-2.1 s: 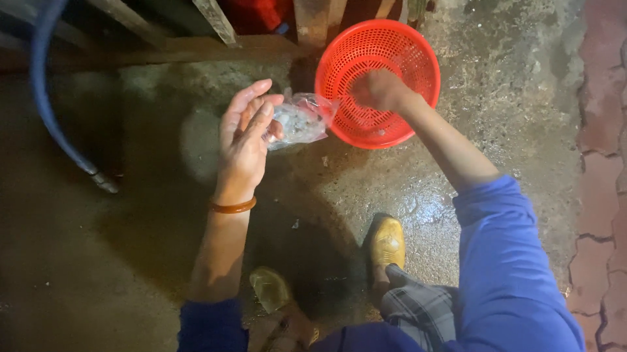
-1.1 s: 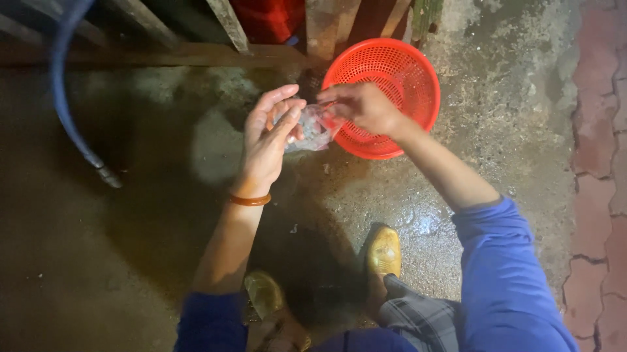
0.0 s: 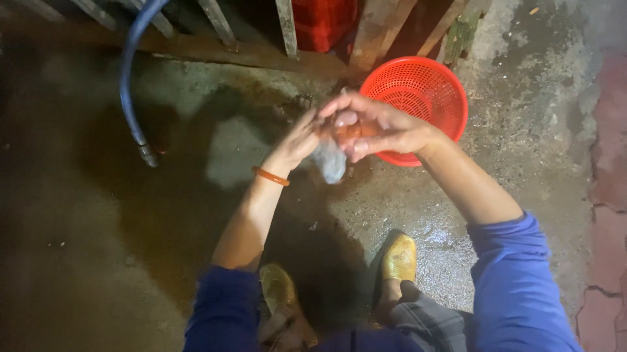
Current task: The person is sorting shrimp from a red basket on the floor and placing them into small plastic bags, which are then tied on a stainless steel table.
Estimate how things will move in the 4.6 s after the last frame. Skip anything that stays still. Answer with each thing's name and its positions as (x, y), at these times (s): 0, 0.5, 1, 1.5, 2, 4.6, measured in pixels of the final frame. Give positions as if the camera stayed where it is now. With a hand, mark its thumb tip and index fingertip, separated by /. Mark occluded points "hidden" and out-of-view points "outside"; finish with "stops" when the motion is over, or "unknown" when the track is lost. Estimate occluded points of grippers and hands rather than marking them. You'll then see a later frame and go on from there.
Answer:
small clear plastic bag of shrimp: (331, 159) (313, 130) (311, 162) (335, 144) (346, 173) (412, 311)
left hand: (334, 105)/(341, 97) (320, 97)/(312, 103) (312, 115)/(307, 117) (297, 94)/(299, 106) (350, 151)/(345, 150) unknown
right hand: (354, 150)/(324, 112) (357, 139)/(347, 99) (355, 159)/(345, 119) (382, 152)/(375, 117) (393, 140)/(392, 113) unknown

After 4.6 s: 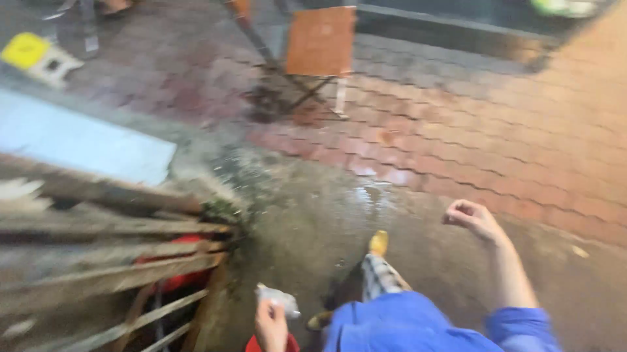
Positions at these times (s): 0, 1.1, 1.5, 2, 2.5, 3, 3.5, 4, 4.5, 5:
small clear plastic bag of shrimp: (280, 302) outside outside outside outside stops
left hand: (275, 304)/(276, 308) outside outside outside outside outside outside outside outside outside
right hand: (448, 214)/(448, 211) (564, 163)/(561, 164) (619, 102)/(617, 106) outside outside outside outside outside outside outside

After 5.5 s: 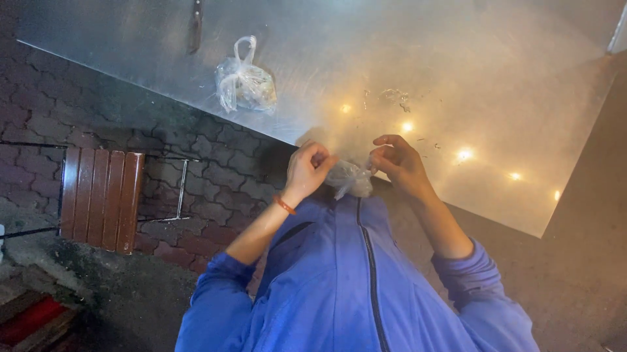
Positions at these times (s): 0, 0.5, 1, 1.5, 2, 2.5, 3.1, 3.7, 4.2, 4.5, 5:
small clear plastic bag of shrimp: (246, 86) (246, 86) (246, 86) (246, 86) (246, 86) (246, 86) (246, 86) (259, 88) (273, 100) (264, 96) (281, 109)
small clear plastic bag of shrimp: (349, 178) (357, 179) (334, 116) (351, 121) (338, 122) (332, 127) (332, 125) (321, 108) stops
left hand: (338, 160)/(332, 161) (339, 179)/(337, 180) (299, 110)/(300, 114) (351, 125)/(348, 126) (334, 107)/(337, 95) (337, 107)/(328, 98) (249, 111)/(217, 109) (259, 65)/(245, 35) (286, 88)/(289, 70) (240, 65)/(244, 51) (280, 94)/(279, 78)
right hand: (370, 160)/(373, 142) (393, 147)/(404, 133) (387, 120)/(393, 108) (361, 119)/(366, 75) (340, 113)/(349, 80) (346, 119)/(357, 87) (362, 122)/(379, 82) (349, 109)/(369, 74) (279, 98)/(301, 50) (290, 93)/(295, 59) (288, 88)/(294, 64)

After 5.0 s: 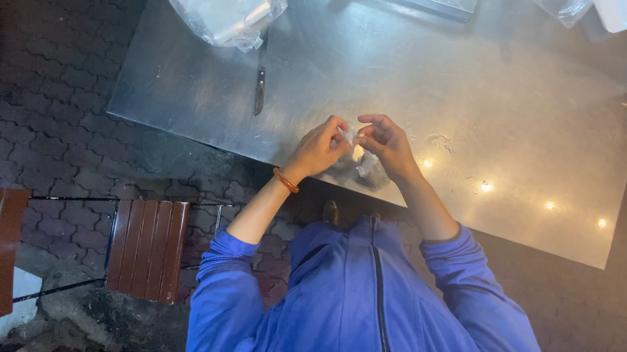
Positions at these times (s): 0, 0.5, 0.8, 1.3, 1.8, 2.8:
small clear plastic bag of shrimp: (342, 156) (337, 152) (338, 153) (341, 161) (330, 152) (350, 162)
left hand: (348, 144)/(345, 131) (325, 135)/(328, 130) (326, 130)/(332, 125) (333, 146)/(339, 134) (326, 133)/(316, 125) (355, 167)/(360, 160)
right hand: (355, 139)/(359, 119) (343, 146)/(346, 135) (341, 149)/(342, 135) (349, 146)/(352, 109) (358, 149)/(359, 124) (365, 153)/(372, 126)

